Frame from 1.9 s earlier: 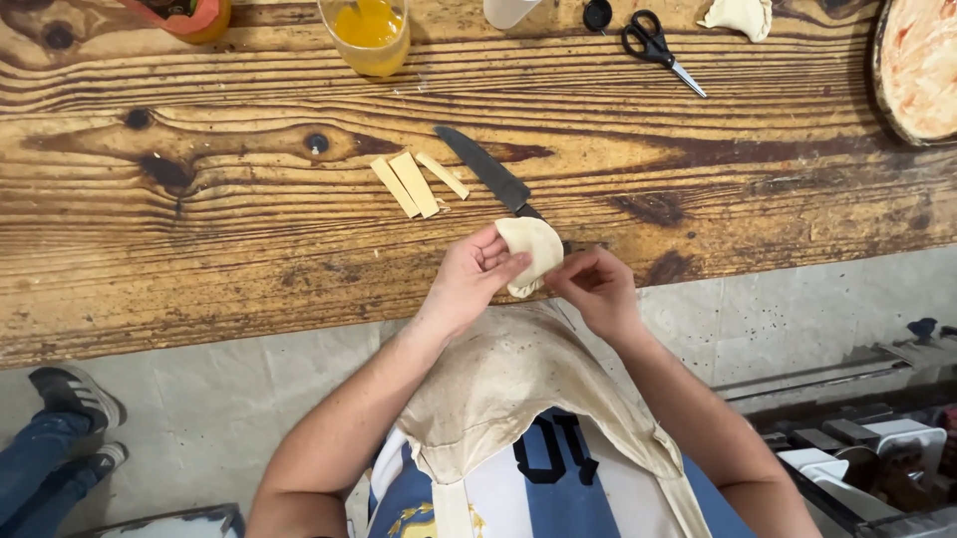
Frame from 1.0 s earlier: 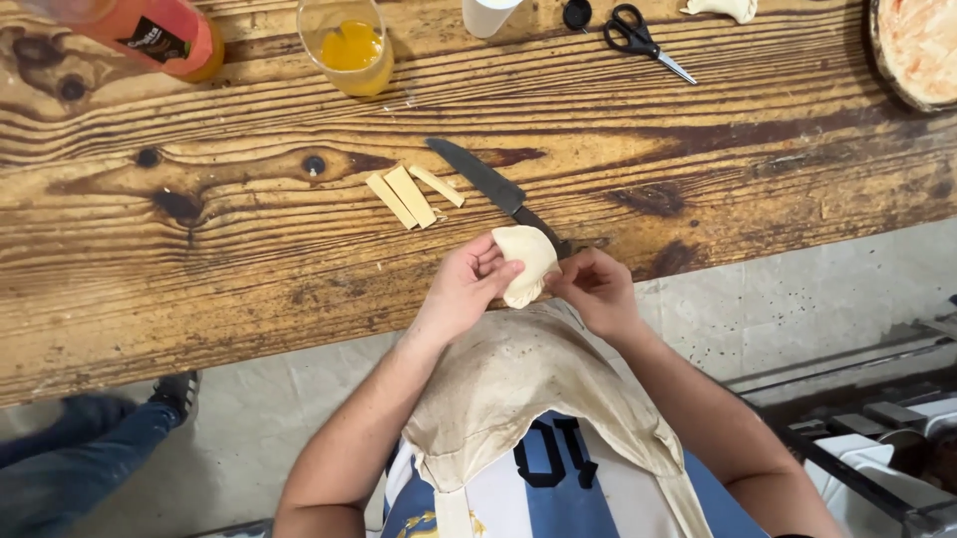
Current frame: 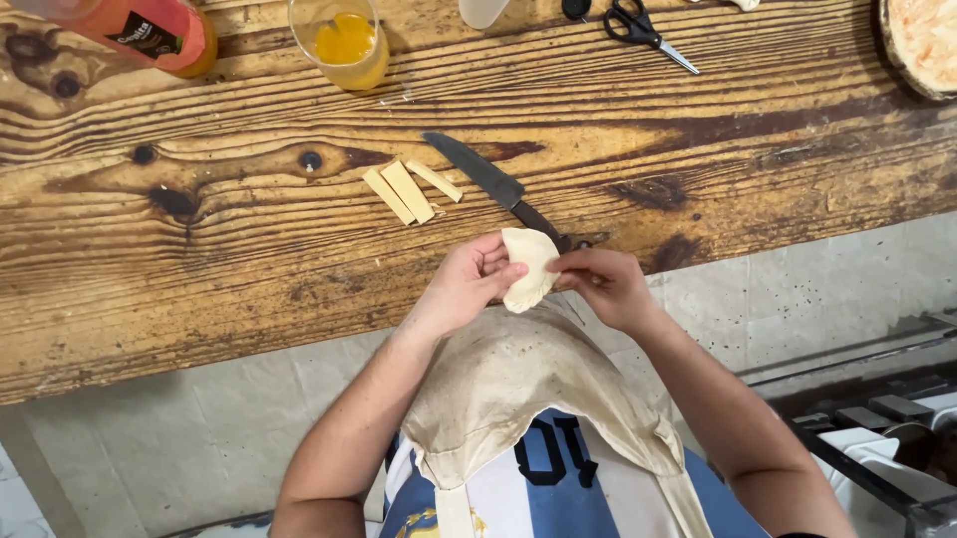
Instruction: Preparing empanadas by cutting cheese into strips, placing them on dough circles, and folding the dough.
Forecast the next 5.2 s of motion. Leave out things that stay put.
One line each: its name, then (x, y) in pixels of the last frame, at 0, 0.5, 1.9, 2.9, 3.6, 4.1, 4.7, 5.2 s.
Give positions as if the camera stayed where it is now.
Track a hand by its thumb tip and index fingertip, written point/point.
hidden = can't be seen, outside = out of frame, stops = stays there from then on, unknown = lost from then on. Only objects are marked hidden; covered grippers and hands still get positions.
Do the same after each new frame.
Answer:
raw folded empanada: (528, 266) (530, 270) (532, 266) (533, 269) (527, 278) (522, 284) (520, 293) (512, 297)
left hand: (530, 269)/(531, 231) (531, 274)/(534, 236) (525, 265)/(533, 231) (527, 269)/(538, 237) (527, 279)/(537, 247) (522, 284)/(533, 258) (515, 281)/(530, 276) (503, 270)/(523, 287)
right hand: (557, 272)/(550, 264) (563, 268)/(556, 267) (562, 268)/(550, 262) (543, 273)/(556, 265) (548, 275)/(547, 270) (548, 279)/(551, 276) (540, 283)/(559, 281) (538, 285)/(539, 278)

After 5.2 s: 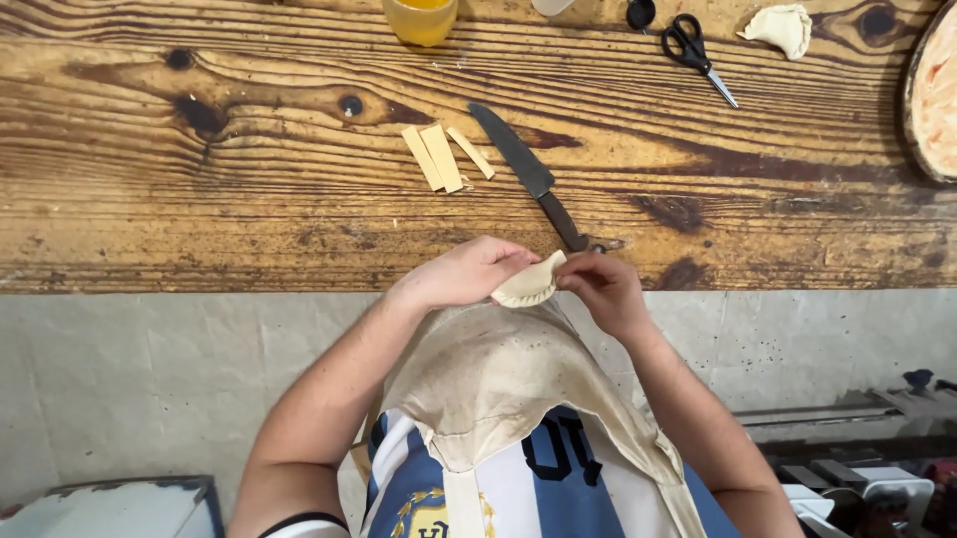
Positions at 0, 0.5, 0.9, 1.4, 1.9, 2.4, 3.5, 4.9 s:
raw folded empanada: (529, 282) (525, 286) (524, 290) (525, 290) (529, 295) (522, 300) (338, 297) outside
left hand: (530, 252)/(545, 274) (521, 258)/(541, 259) (528, 245)/(542, 279) (530, 258)/(536, 286) (526, 268)/(531, 294) (527, 277)/(522, 301) (343, 311)/(327, 270) outside
right hand: (554, 278)/(557, 271) (556, 279)/(557, 271) (548, 285)/(557, 275) (563, 275)/(557, 268) (557, 281)/(557, 272) (547, 285)/(561, 278) (341, 317)/(333, 238) outside

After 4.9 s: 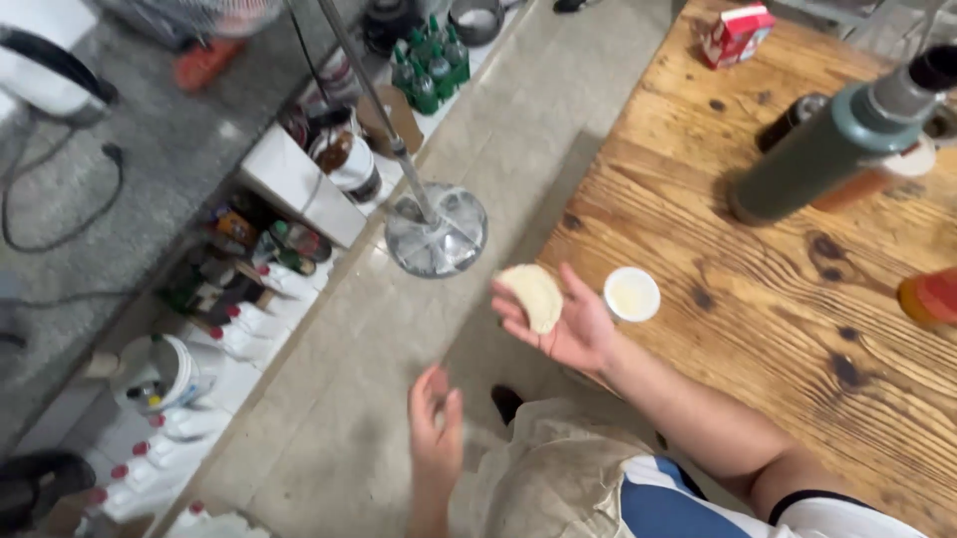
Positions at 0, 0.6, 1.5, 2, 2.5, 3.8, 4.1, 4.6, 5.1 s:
raw folded empanada: (534, 296) (581, 120) outside outside outside outside outside outside outside
left hand: (450, 394)/(435, 369) (367, 344)/(371, 343) (427, 191)/(426, 197) outside outside outside outside outside outside
right hand: (560, 262)/(503, 272) (597, 99)/(569, 87) outside outside outside outside outside outside outside

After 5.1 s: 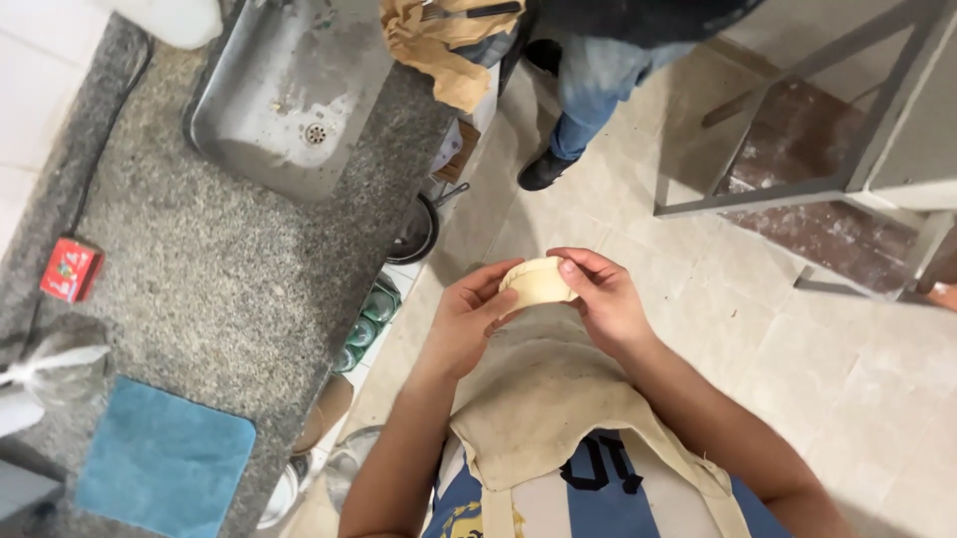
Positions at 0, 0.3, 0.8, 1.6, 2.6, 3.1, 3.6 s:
raw folded empanada: (537, 282) (541, 275) (544, 273) (570, 115) (571, 96) (568, 107) (390, 166)
left hand: (516, 292)/(517, 263) (519, 297)/(521, 256) (529, 298)/(528, 254) (440, 247)/(451, 235) (409, 253)/(424, 246) (418, 256)/(433, 250) (497, 319)/(496, 305)
right hand: (562, 261)/(550, 254) (566, 289)/(564, 250) (575, 285)/(565, 246) (573, 113)/(571, 112) (574, 98)/(574, 99) (572, 123)/(580, 94) (553, 366)/(559, 354)

